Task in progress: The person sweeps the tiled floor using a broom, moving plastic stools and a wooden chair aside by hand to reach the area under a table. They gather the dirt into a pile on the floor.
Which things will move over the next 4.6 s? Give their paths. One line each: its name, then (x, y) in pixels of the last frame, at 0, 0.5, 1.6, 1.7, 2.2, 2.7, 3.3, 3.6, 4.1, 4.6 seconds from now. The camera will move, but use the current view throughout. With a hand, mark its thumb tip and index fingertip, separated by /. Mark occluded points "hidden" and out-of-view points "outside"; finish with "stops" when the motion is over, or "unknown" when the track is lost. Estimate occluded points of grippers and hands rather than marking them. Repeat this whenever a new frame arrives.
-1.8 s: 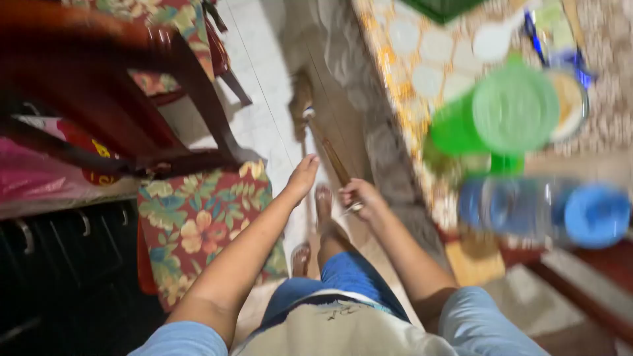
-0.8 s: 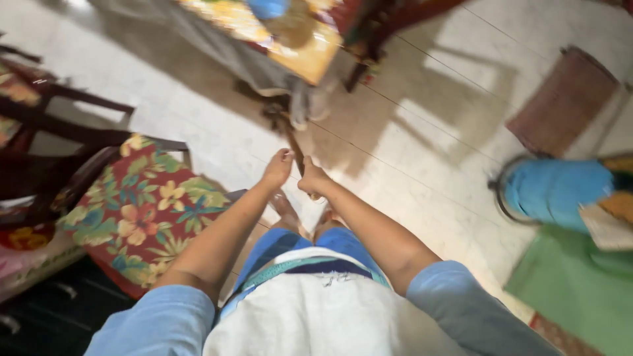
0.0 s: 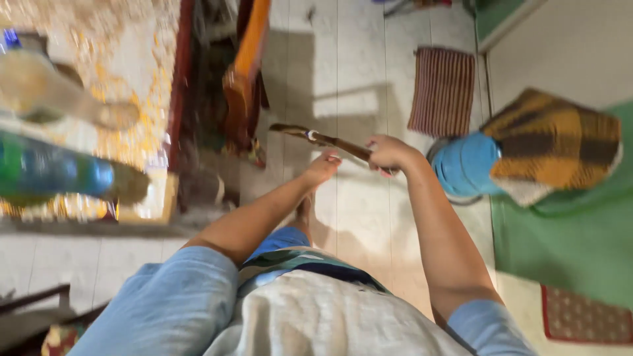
wooden-handled grass broom: (324, 140) outside outside outside outside outside outside outside outside outside
left hand: (340, 162)/(339, 153) (344, 33)/(345, 42) outside outside outside outside outside outside outside outside
right hand: (377, 167)/(368, 147) (370, 40)/(370, 28) outside outside outside outside outside outside outside outside

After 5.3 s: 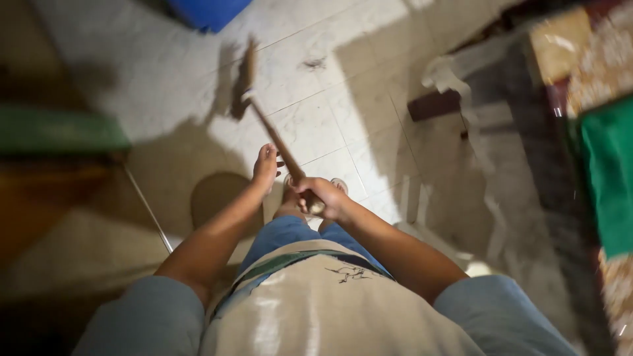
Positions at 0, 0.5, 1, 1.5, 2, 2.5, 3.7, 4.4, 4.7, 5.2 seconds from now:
wooden-handled grass broom: (262, 121) (311, 144) (337, 95) (234, 166) (302, 14) (303, 45) outside outside outside outside
left hand: (275, 151)/(276, 149) (310, 178)/(308, 173) (306, 181)/(303, 176) (249, 162)/(244, 160) (248, 105)/(245, 102) (291, 81)/(291, 77) (407, 56)/(408, 53) (466, 7)/outside (475, 9)/(481, 5) outside
right hand: (299, 189)/(294, 189) (348, 151)/(351, 149) (351, 158)/(361, 141) (266, 177)/(267, 177) (317, 51)/(321, 51) (353, 98)/(353, 96) (445, 51)/(457, 40) (523, 17)/(520, 14) (531, 15)/(529, 13) (527, 17)/(535, 13)

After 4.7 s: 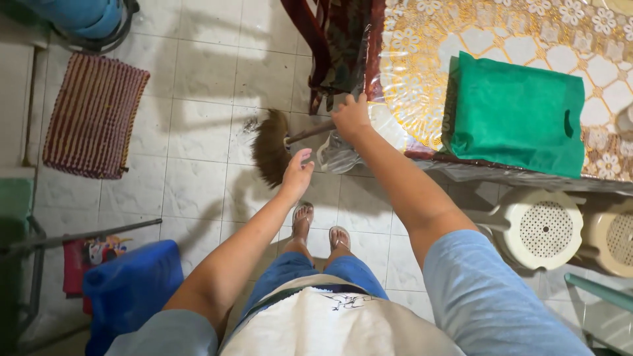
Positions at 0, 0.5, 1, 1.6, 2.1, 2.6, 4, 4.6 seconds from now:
wooden-handled grass broom: (297, 137) (294, 140) (300, 136) (322, 126) (337, 137) hidden hidden hidden
white plastic stool: (544, 228) (544, 228) (544, 228) (544, 228) (544, 228) (544, 228) (521, 223) (534, 264)
left hand: (312, 164)/(310, 151) (323, 144)/(323, 131) (318, 156)/(314, 141) (329, 148)/(328, 135) (376, 157)/(376, 144) (514, 243)/(519, 239) (495, 195)/(476, 179) (521, 236)/(499, 223)
right hand: (341, 122)/(337, 117) (341, 126)/(341, 115) (343, 124)/(343, 119) (349, 127)/(349, 110) (396, 140)/(413, 120) (544, 272)/(564, 268) (537, 248)/(535, 253) (525, 292)/(521, 293)

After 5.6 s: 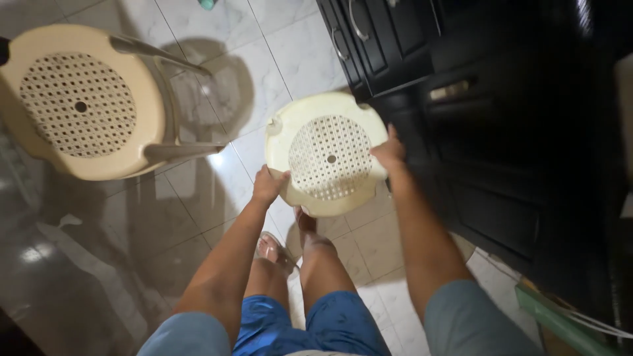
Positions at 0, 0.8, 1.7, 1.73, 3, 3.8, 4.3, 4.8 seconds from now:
tan plastic stool: (83, 106) (119, 111) (212, 10) (218, 7) outside stops
left hand: (289, 172)/(269, 166) (91, 139)/(59, 138) (160, 34)/(159, 41) (166, 31)/(165, 39) (90, 163)/(75, 159) outside outside outside
right hand: (372, 151)/(392, 126) (172, 109)/(187, 96) (276, 12)/outside (281, 10)/outside (174, 122)/(164, 82) outside outside outside

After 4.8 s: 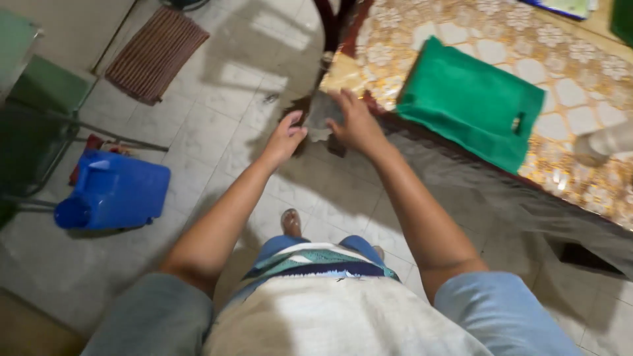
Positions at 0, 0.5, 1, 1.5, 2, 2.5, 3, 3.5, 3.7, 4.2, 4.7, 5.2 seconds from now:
wooden-handled grass broom: (305, 115) (313, 101) (291, 84) (260, 12) (277, 119) (408, 248) (540, 328) (478, 269) (492, 250) (556, 314) (546, 268) (509, 227)
left hand: (305, 132)/(300, 114) (270, 94)/(268, 84) (282, 68)/(280, 61) (258, 77)/(262, 73) (284, 168)/(295, 165) (362, 272)/(379, 273) (468, 307)/(479, 309) (505, 269)/(506, 268) (526, 276)/(525, 274) (580, 309)/(582, 299) (550, 265)/(554, 253) (515, 216)/(520, 198)
right hand: (328, 122)/(332, 89) (319, 64)/(316, 57) (287, 23)/(289, 23) (258, 46)/(267, 44) (269, 162)/(283, 152) (383, 317)/(404, 314) (501, 346)/outside (483, 262)/(488, 279) (520, 302)/(514, 297) (573, 332)/(577, 338) (597, 338)/(607, 334) (535, 254)/(547, 250)

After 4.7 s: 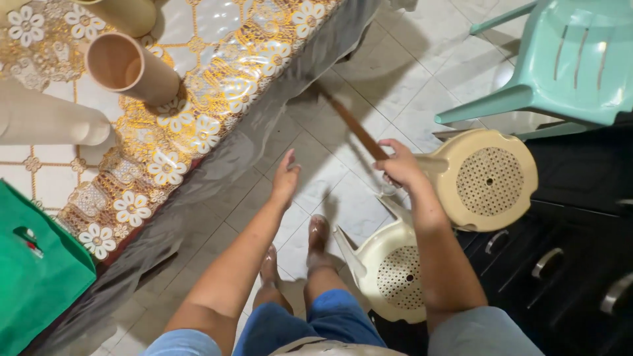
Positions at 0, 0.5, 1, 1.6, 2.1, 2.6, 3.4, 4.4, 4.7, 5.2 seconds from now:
wooden-handled grass broom: (338, 107) (290, 115) (280, 191) (269, 216) (290, 121) (215, 161) (246, 226) (151, 324) (171, 335) outside
left hand: (298, 166)/(291, 150) (238, 181)/(221, 163) (237, 255)/(226, 236) (252, 245)/(243, 225) (228, 164)/(211, 149) (229, 203)/(217, 190) (226, 274)/(212, 256) outside outside outside
right hand: (374, 166)/(378, 145) (300, 148)/(301, 130) (332, 253)/(331, 223) (311, 263)/(315, 237) (292, 148)/(298, 130) (225, 171)/(205, 167) (316, 279)/(307, 250) (206, 335)/(196, 317) (229, 326)/(217, 309) outside

